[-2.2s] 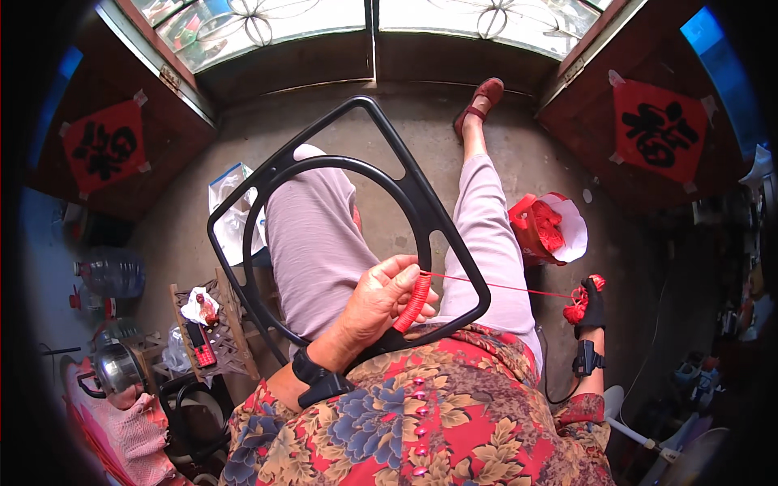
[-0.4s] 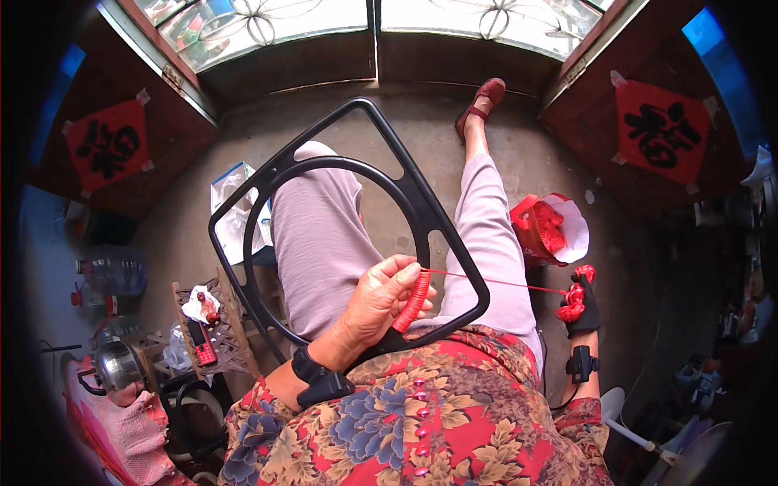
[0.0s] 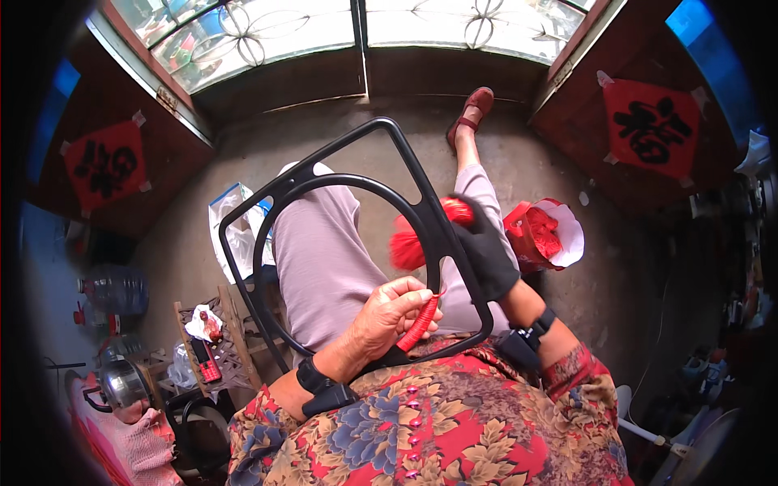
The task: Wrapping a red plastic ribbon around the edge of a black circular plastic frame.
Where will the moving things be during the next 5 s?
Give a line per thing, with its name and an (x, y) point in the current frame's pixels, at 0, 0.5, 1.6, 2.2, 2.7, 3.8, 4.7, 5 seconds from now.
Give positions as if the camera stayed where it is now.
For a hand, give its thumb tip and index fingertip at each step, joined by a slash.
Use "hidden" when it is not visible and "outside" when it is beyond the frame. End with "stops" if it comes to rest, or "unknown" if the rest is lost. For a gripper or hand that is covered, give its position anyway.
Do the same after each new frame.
black plastic frame with circular ring: (353, 262) (345, 263) (337, 261) (348, 261) (342, 262) (357, 260) (343, 261) (343, 258)
red plastic ribbon bundle: (423, 236) (454, 286) (542, 278) (454, 276) (468, 309) (407, 279) (512, 284) (547, 291)
left hand: (425, 293)/(428, 295) (425, 297)/(430, 297) (413, 281)/(417, 282) (426, 290)/(434, 292) (419, 285)/(424, 287) (431, 298)/(441, 303) (420, 281)/(426, 287) (420, 276)/(428, 282)
right hand: (449, 225)/(447, 203) (452, 259)/(407, 232) (566, 250)/(552, 244) (459, 220)/(398, 227) (467, 310)/(456, 299) (454, 240)/(430, 230) (535, 261)/(513, 261) (563, 268)/(550, 269)

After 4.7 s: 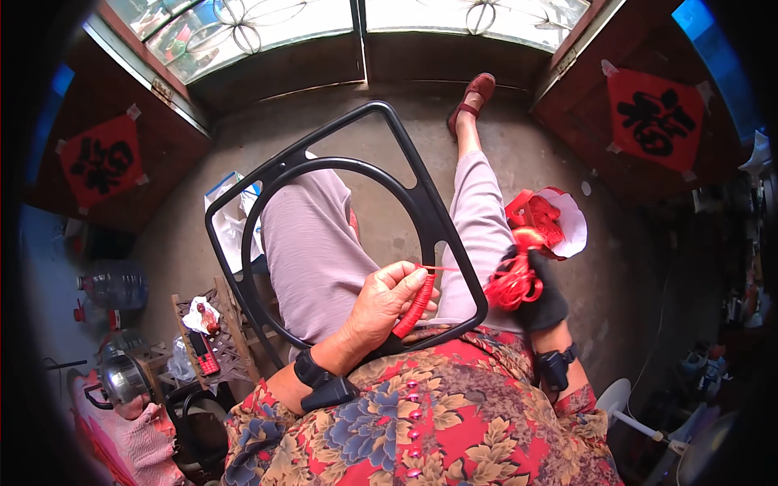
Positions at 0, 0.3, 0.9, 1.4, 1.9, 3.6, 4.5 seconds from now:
red plastic ribbon bundle: (514, 275) (549, 282) (423, 286) (452, 299) (561, 278) (481, 307) (492, 300)
left hand: (419, 271)/(426, 277) (419, 265)/(427, 271) (420, 288)/(433, 281) (421, 272)/(424, 275) (421, 267)/(424, 271) (418, 267)/(424, 270) (425, 275)/(431, 283)
right hand: (538, 251)/(515, 251) (566, 259)/(552, 259) (447, 208)/(414, 212) (456, 299)/(447, 278) (574, 247)/(554, 244) (479, 306)/(469, 288) (469, 313)/(471, 307)

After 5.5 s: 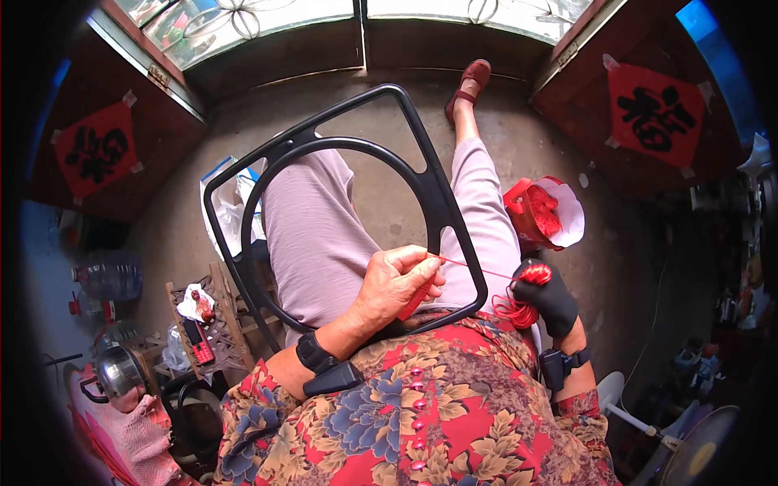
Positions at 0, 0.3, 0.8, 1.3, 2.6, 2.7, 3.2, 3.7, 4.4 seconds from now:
black plastic frame with circular ring: (342, 231) (338, 237) (355, 227) (362, 225) (357, 221) (355, 221) (346, 229) (320, 231) (324, 244)
red plastic ribbon bundle: (523, 298) (515, 268) (506, 267) (506, 265) (501, 262) (500, 263) (492, 268) (478, 274) (486, 278)
small reddish-brown snack piece: (203, 309) (203, 309) (203, 309) (204, 312) (170, 322) (174, 323) hidden hidden hidden
left hand: (435, 261)/(443, 262) (437, 253)/(447, 266) (382, 262)/(389, 243) (202, 324)/(198, 315) (167, 335)/(166, 316) (168, 345)/(164, 314) outside (375, 302)/(386, 271) (404, 256)/(418, 258)
right hand: (514, 286)/(517, 284) (549, 250)/(530, 245) (485, 278)/(486, 272) (486, 275)/(489, 274) (480, 274)/(484, 273) (478, 275)/(484, 274) (473, 279)/(477, 278) (455, 285)/(467, 277) (462, 289)/(468, 283)

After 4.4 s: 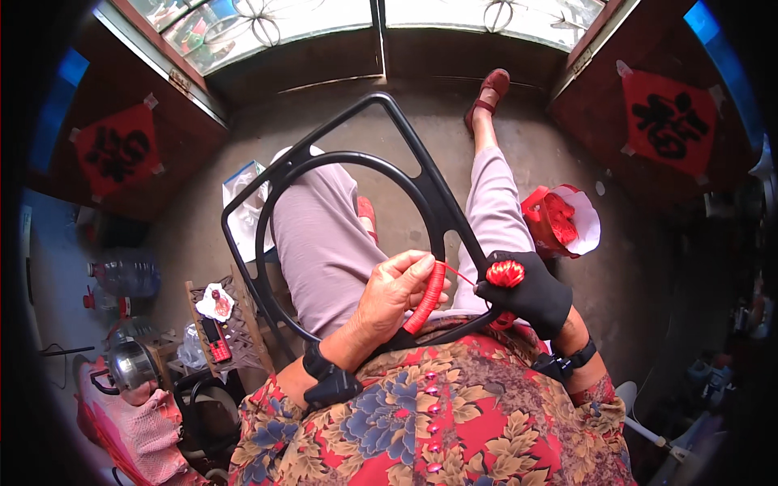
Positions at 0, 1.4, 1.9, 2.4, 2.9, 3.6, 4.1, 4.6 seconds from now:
black plastic frame with circular ring: (351, 245) (363, 245) (346, 247) (352, 242) (358, 244) (354, 244) (368, 243) (357, 243)
red plastic ribbon bundle: (504, 282) (461, 264) (457, 289) (531, 297) (536, 288) (547, 237) (415, 256) (455, 267)
left hand: (427, 259)/(440, 262) (440, 273)/(452, 272) (432, 266)/(439, 268) (428, 263)/(435, 263) (429, 262)/(432, 258) (426, 261)/(429, 259) (435, 276)/(446, 272) (433, 268)/(436, 265)
right hand: (481, 292)/(487, 286) (457, 233)/(425, 213) (461, 306)/(456, 271) (529, 283)/(517, 269) (536, 280)/(532, 257) (540, 235)/(548, 220) (446, 226)/(422, 216) (445, 244)/(431, 222)

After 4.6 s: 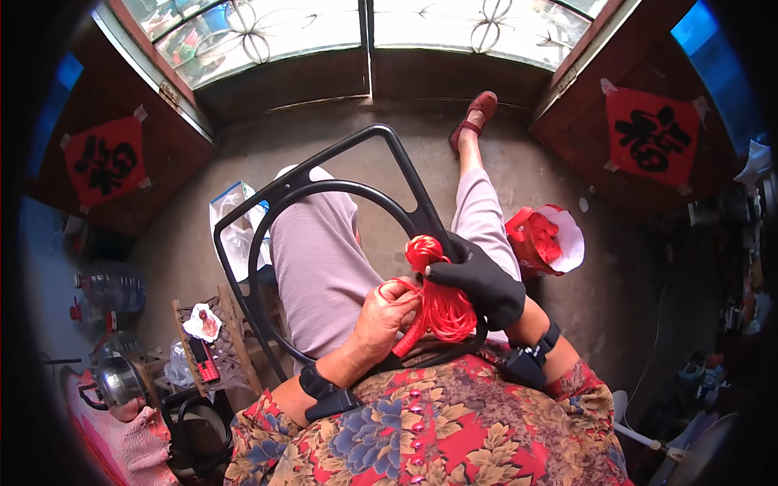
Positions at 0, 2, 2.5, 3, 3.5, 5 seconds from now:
red plastic ribbon bundle: (441, 292) (390, 269) (439, 288) (437, 313) (446, 318) (407, 278)
right hand: (431, 269)/(417, 247) (429, 239)/(411, 232) (445, 267)/(417, 238) (459, 330)/(449, 303) (461, 313)/(444, 294) (450, 217)/(399, 226)

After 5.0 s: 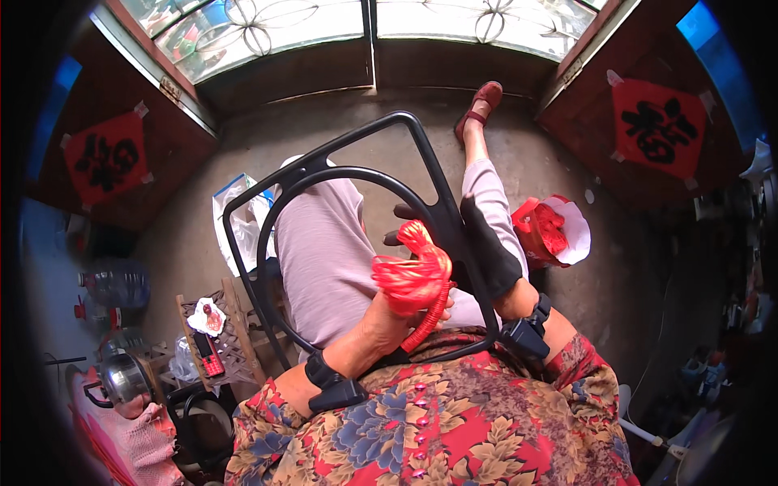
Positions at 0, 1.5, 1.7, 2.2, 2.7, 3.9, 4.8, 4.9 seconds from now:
black plastic frame with circular ring: (354, 258) (352, 255) (355, 255) (357, 254) (351, 254) (343, 255) (297, 280) (297, 281)
red plastic ribbon bundle: (415, 270) (537, 277) (498, 228) (427, 280) (448, 316) (521, 243) (522, 291) (520, 292)
left hand: (432, 286)/(444, 282) (426, 266)/(430, 270) (432, 273)/(434, 276) (428, 292)/(443, 282) (433, 278)/(437, 278) (421, 269)/(427, 277) (354, 283)/(363, 279) (354, 284)/(362, 278)
right hand: (458, 207)/(406, 217) (554, 252)/(544, 242) (501, 226)/(508, 209) (465, 212)/(405, 216) (462, 309)/(454, 288) (541, 230)/(525, 220) (526, 264)/(501, 264) (524, 264)/(499, 264)

